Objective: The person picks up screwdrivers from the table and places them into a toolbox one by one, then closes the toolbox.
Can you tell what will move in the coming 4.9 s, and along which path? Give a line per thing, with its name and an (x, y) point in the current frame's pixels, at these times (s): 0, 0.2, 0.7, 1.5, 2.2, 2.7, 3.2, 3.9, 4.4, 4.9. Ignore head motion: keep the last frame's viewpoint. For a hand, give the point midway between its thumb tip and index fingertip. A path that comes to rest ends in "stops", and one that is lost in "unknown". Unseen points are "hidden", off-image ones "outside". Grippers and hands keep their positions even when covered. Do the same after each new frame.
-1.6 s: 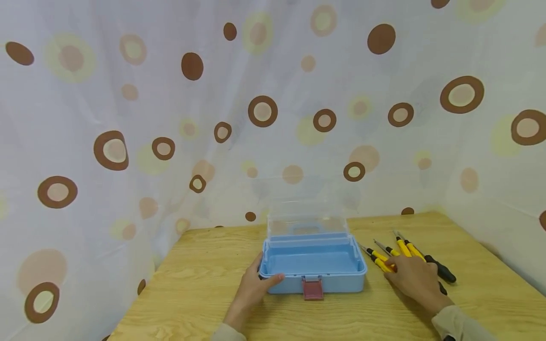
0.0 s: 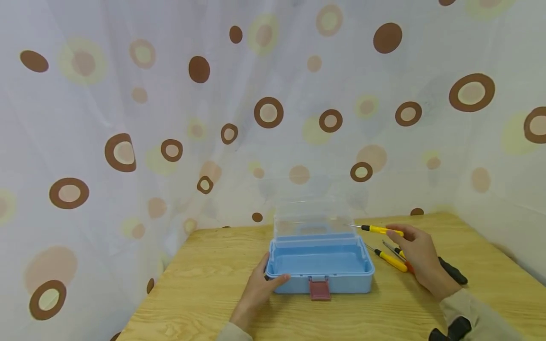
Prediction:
small yellow screwdriver: (377, 229) (364, 228) (344, 229) (327, 240) stops
right hand: (389, 224) (377, 222) (356, 221) (340, 220) (345, 220) (360, 222) (374, 231) (390, 248) (391, 258) (393, 252)

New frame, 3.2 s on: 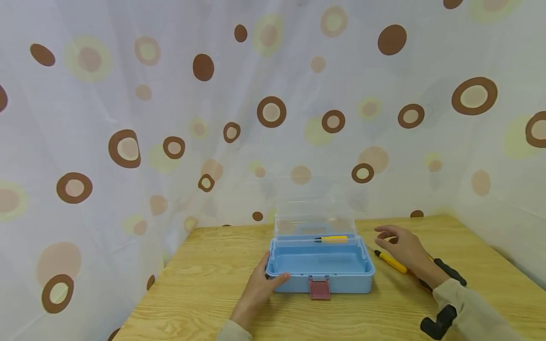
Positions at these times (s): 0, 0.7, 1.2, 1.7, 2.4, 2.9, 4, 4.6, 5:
small yellow screwdriver: (389, 260) (389, 260) (386, 258) (385, 254) (396, 234) (392, 226) (350, 225) (333, 231) (334, 228)
right hand: (375, 232) (390, 248) (392, 258) (394, 252) (404, 227) (402, 222) (363, 217) (344, 215) (348, 214)

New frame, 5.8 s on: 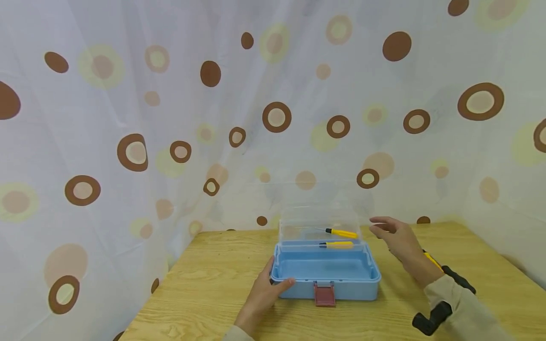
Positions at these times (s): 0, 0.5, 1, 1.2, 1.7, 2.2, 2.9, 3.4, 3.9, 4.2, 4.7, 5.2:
red and black screwdriver: (419, 276) (419, 276) (419, 276) (419, 276) (421, 277) (421, 277) (423, 265) (427, 252) (411, 244) (390, 242) (373, 243) (352, 256)
right hand: (372, 220) (396, 235) (411, 257) (417, 260) (426, 281) (425, 281) (429, 263) (433, 250) (424, 241) (404, 237) (385, 237) (364, 245)

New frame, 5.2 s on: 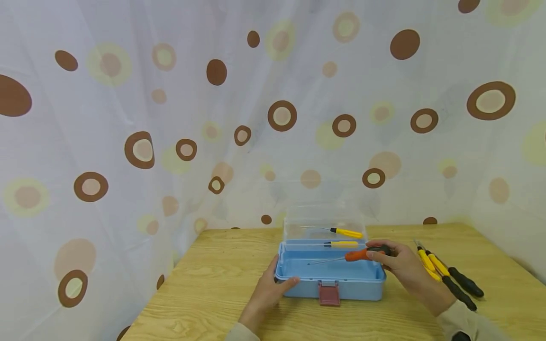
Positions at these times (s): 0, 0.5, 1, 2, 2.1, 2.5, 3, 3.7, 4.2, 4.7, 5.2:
red and black screwdriver: (357, 256) (353, 266) (354, 274) hidden hidden hidden hidden hidden hidden hidden hidden
small yellow screwdriver: (433, 275) (433, 275) (433, 275) (433, 275) (433, 275) (433, 275) (433, 275) (433, 275) (433, 275) (433, 275) (421, 267)
right hand: (369, 245) (363, 251) (362, 251) (374, 240) (377, 241) (393, 244) (415, 245) (427, 251) (426, 257) (428, 264) (429, 269)

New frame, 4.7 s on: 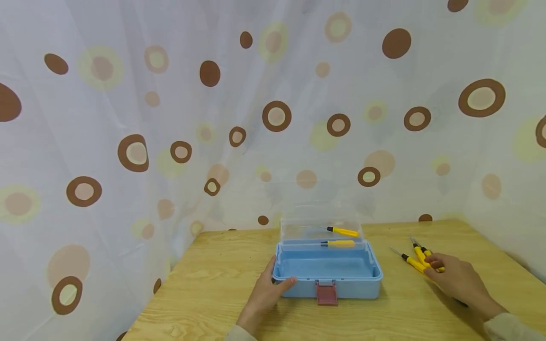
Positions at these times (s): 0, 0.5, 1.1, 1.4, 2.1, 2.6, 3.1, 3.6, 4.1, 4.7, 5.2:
small yellow screwdriver: (415, 263) (417, 264) (416, 261) (418, 255) (415, 247) (411, 243) (398, 240) (381, 234) (365, 231) (351, 229) (337, 232)
right hand: (424, 261) (425, 266) (428, 261) (431, 252) (428, 241) (428, 237) (416, 234) (398, 227) (381, 224) (365, 219) (365, 219)

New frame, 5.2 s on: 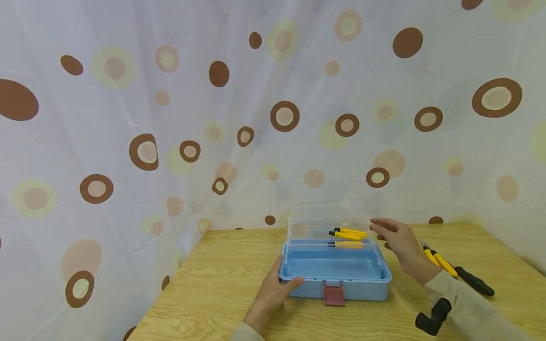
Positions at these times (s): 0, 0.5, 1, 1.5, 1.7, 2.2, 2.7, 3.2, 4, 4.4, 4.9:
black screwdriver: (460, 289) (460, 289) (460, 289) (460, 289) (460, 289) (460, 289) (460, 289) (457, 284) (459, 284) (462, 278) (466, 273)
right hand: (373, 220) (378, 223) (387, 224) (404, 226) (414, 231) (431, 243) (447, 257) (454, 272) (457, 284) (461, 278) (468, 270)

